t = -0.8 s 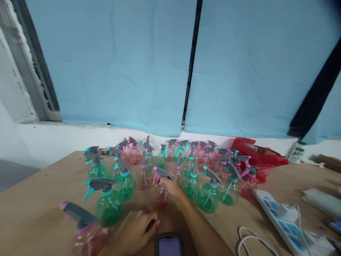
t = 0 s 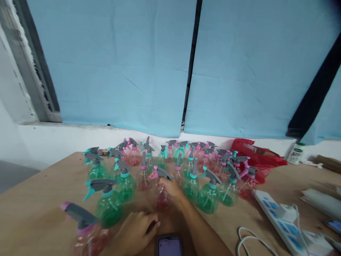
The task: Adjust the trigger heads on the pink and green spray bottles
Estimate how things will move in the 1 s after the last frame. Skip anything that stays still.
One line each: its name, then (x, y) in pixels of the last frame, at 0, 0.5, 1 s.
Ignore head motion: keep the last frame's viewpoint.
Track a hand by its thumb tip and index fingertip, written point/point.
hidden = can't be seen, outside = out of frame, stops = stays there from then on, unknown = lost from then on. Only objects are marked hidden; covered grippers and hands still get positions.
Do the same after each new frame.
pink spray bottle with grey trigger head: (163, 190) (163, 191) (162, 181)
right hand: (160, 182)/(152, 178) (159, 183)/(154, 182) (157, 181)/(162, 166)

